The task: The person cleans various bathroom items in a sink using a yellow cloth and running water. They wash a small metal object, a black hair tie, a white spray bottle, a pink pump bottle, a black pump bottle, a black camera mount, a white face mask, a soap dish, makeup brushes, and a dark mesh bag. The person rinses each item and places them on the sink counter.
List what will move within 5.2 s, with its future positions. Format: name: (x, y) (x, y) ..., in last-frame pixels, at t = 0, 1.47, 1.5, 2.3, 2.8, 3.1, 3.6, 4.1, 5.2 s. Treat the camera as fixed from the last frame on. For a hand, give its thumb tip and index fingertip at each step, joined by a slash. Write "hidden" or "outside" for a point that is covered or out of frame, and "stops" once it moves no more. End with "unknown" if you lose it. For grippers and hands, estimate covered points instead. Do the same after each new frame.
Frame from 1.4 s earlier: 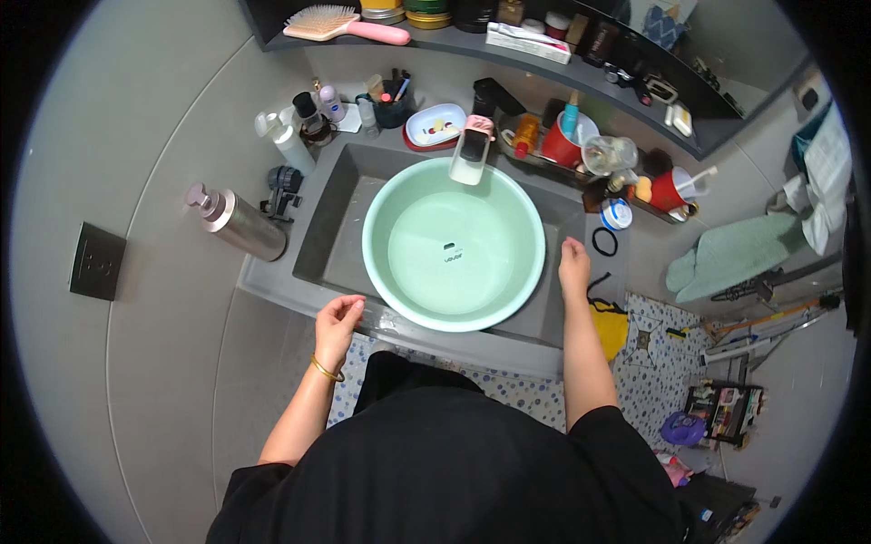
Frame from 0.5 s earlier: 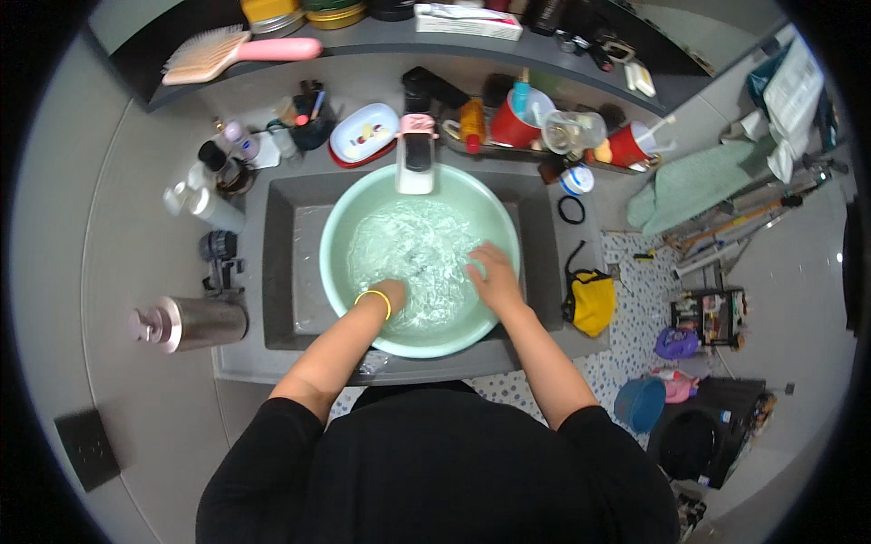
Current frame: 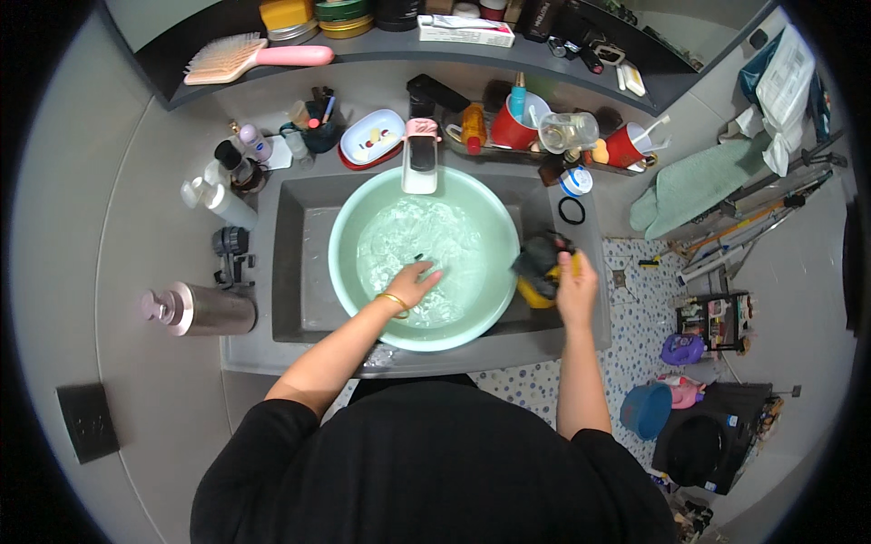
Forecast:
mint green plastic basin: (423, 258) (455, 261) (458, 262) (540, 325) (618, 375) (641, 392) (627, 401) (591, 382) (537, 350)
yellow and grey cloth: (543, 269) (615, 382) stops
left hand: (440, 277)/(431, 265) (361, 270)/(342, 237) (364, 270)/(345, 238) (462, 294)/(466, 265) (589, 364)/(594, 334) (628, 388)/(628, 359) (611, 410)/(609, 376) (570, 401)/(561, 382) (518, 358)/(510, 343)
right hand: (564, 251)/(562, 255) (547, 267)/(549, 252) (551, 268)/(553, 253) (612, 380)/(615, 371) (657, 431)/(653, 416) (672, 439)/(671, 425) (659, 441)/(658, 429) (636, 404)/(636, 398) (571, 358)/(583, 355)

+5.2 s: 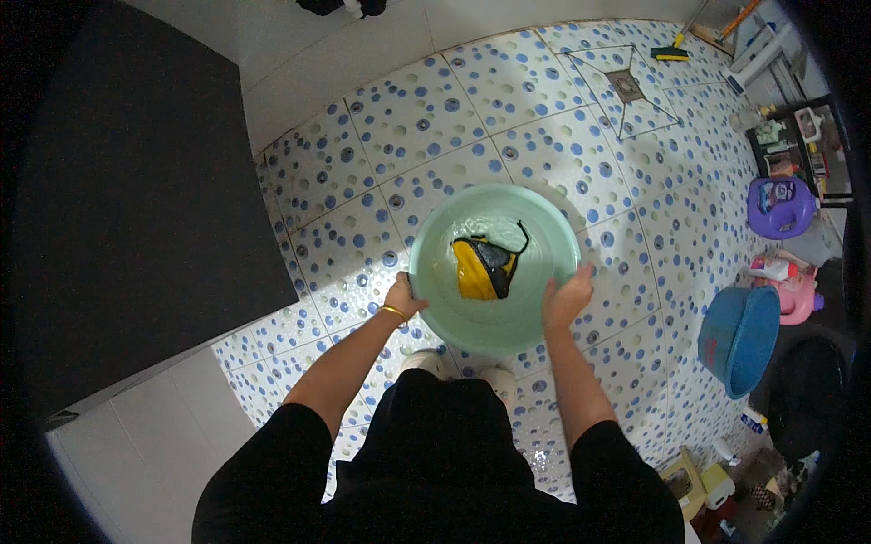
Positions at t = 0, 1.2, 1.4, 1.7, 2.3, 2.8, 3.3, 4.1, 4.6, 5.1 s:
mint green plastic basin: (494, 269) (480, 295) stops
yellow and grey cloth: (483, 268) (511, 335) (534, 364) (669, 519) hidden (39, 342) (42, 362) stops
chrome pop-up drain stopper: (37, 258) (37, 258) (37, 258) (37, 258) (37, 258) (37, 258) (37, 258) (27, 284) hidden hidden
metal drain strainer basket: hidden hidden hidden hidden hidden hidden hidden (38, 263) (27, 298) (35, 309)
left hand: (428, 307)/(408, 280) (500, 290)/(484, 268) (554, 347)/(516, 296) (691, 507)/(648, 345) unknown
right hand: (555, 277)/(581, 265) (553, 287)/(535, 285) (594, 297)/(552, 293) (801, 373)/(687, 354) unknown

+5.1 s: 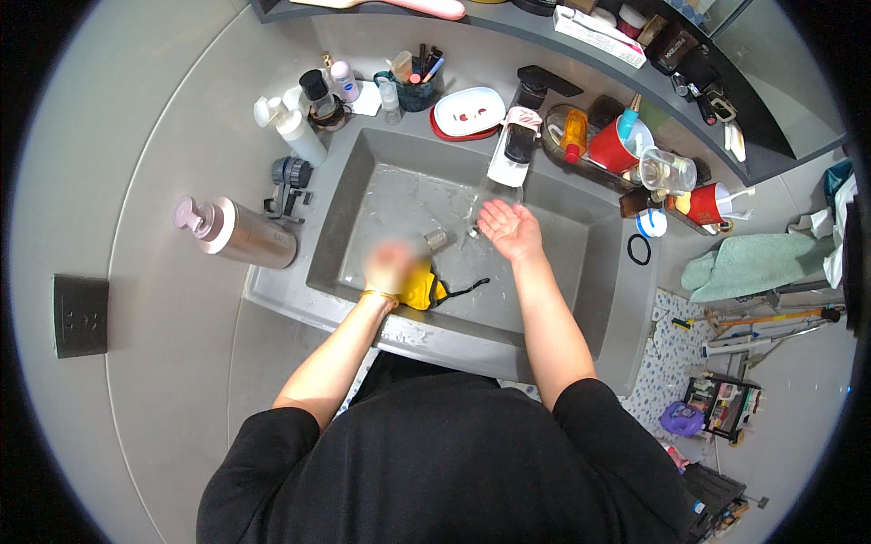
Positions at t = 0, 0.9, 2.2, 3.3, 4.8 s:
chrome pop-up drain stopper: (419, 249) (445, 240) (425, 256) (444, 261) (424, 249)
metal drain strainer basket: (437, 239) (464, 223) (456, 238) (509, 265) (501, 212)
left hand: (405, 252)/(402, 247) (437, 246)/(431, 233) (437, 273)/(418, 230) (454, 288)/(440, 229) (416, 247)/(420, 239)
right hand: (513, 206)/(495, 204) (479, 230)/(473, 231) (539, 150)/(552, 125) (532, 260)/(503, 237) (519, 196)/(505, 191)

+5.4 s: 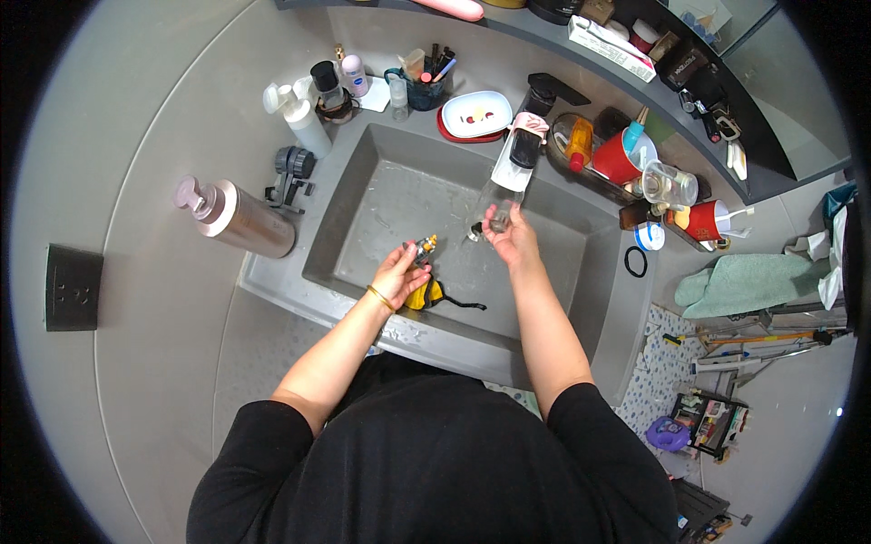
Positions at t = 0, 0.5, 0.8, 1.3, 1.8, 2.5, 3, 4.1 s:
chrome pop-up drain stopper: (422, 250) (422, 250) (423, 249) (422, 249) (420, 243) (418, 245) (423, 247) (453, 247)
metal drain strainer basket: (499, 218) (504, 214) (509, 217) (507, 212) (511, 208) (497, 199) (499, 199) (488, 245)
left hand: (410, 247)/(417, 246) (410, 245)/(416, 246) (411, 245)/(417, 246) (411, 244)/(415, 247) (412, 242)/(409, 237) (415, 246)/(408, 237) (418, 247)/(412, 240) (457, 274)/(446, 222)
right hand: (515, 203)/(505, 202) (517, 210)/(505, 204) (528, 212)/(502, 212) (528, 207)/(506, 208) (531, 202)/(512, 200) (493, 192)/(499, 182) (509, 197)/(499, 194) (494, 252)/(497, 229)

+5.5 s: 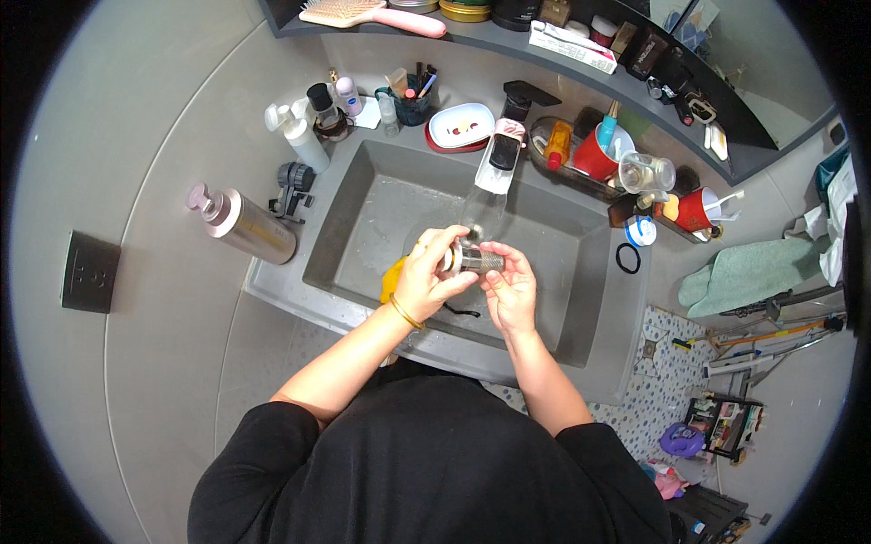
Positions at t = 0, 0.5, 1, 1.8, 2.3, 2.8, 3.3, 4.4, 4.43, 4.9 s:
chrome pop-up drain stopper: (456, 258) (477, 242) (474, 224) (474, 228) (470, 236) stops
metal drain strainer basket: (489, 261) (479, 243) (472, 231) hidden hidden hidden hidden hidden hidden hidden
black hair tie: (627, 258) (627, 258) (627, 258) (627, 258) (627, 258) (627, 258) (554, 267) (437, 239) (436, 240) (468, 250)
left hand: (472, 279)/(462, 229) (484, 263)/(477, 217) (485, 232)/(476, 211) (476, 235)/(472, 225) (464, 242)/(457, 233) (449, 266)/(447, 258) (479, 258)/(480, 254) (429, 223)/(433, 205) (434, 224)/(440, 207) (467, 212)/(467, 213)
right hand: (487, 271)/(495, 245) (493, 254)/(488, 233) (492, 230)/(476, 234) (481, 228)/(482, 231) (473, 237)/(482, 236) (595, 251)/(607, 243) (573, 255)/(565, 255) (462, 217)/(447, 224) (462, 219)/(448, 225) (483, 237)/(475, 237)

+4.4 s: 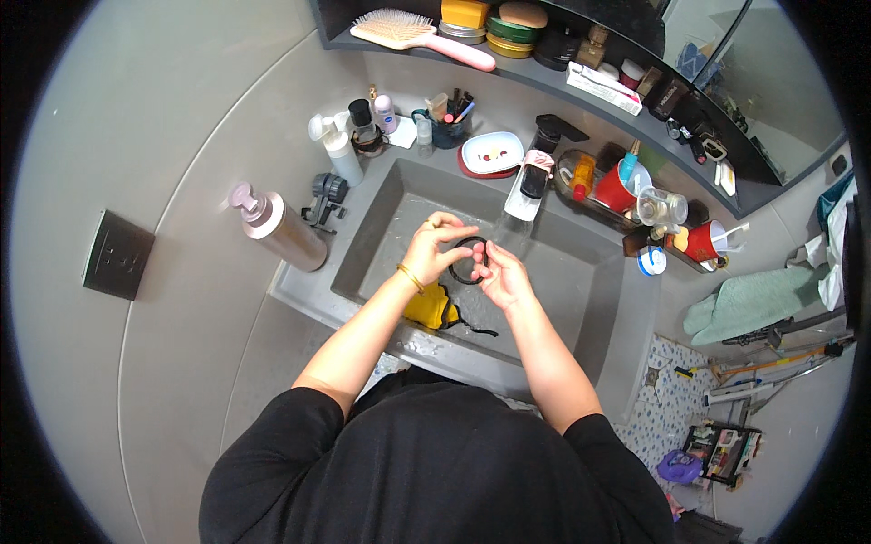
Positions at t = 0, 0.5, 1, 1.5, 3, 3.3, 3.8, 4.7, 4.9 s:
black hair tie: (468, 260) (496, 272) (529, 273) (534, 290) (510, 313) (507, 309) (500, 273) (471, 251) (530, 267)
dark bottle with black cap: (363, 128) (363, 128) (363, 128) (363, 128) (369, 120) (389, 127) (428, 208) (475, 250) (536, 265)
left hand: (467, 245)/(474, 229) (497, 236)/(497, 236) (487, 227)/(485, 225) (453, 293)/(444, 266) (383, 124)/(359, 123) (401, 134)/(376, 126) (436, 217)/(414, 191) (480, 268)/(459, 222) (530, 291)/(523, 233)
right hand: (492, 241)/(478, 247) (509, 260)/(502, 259) (551, 264)/(545, 260) (549, 281)/(543, 280) (524, 312)/(524, 306) (520, 306)/(520, 299) (521, 265)/(517, 259) (463, 270)/(483, 236) (524, 274)/(542, 251)

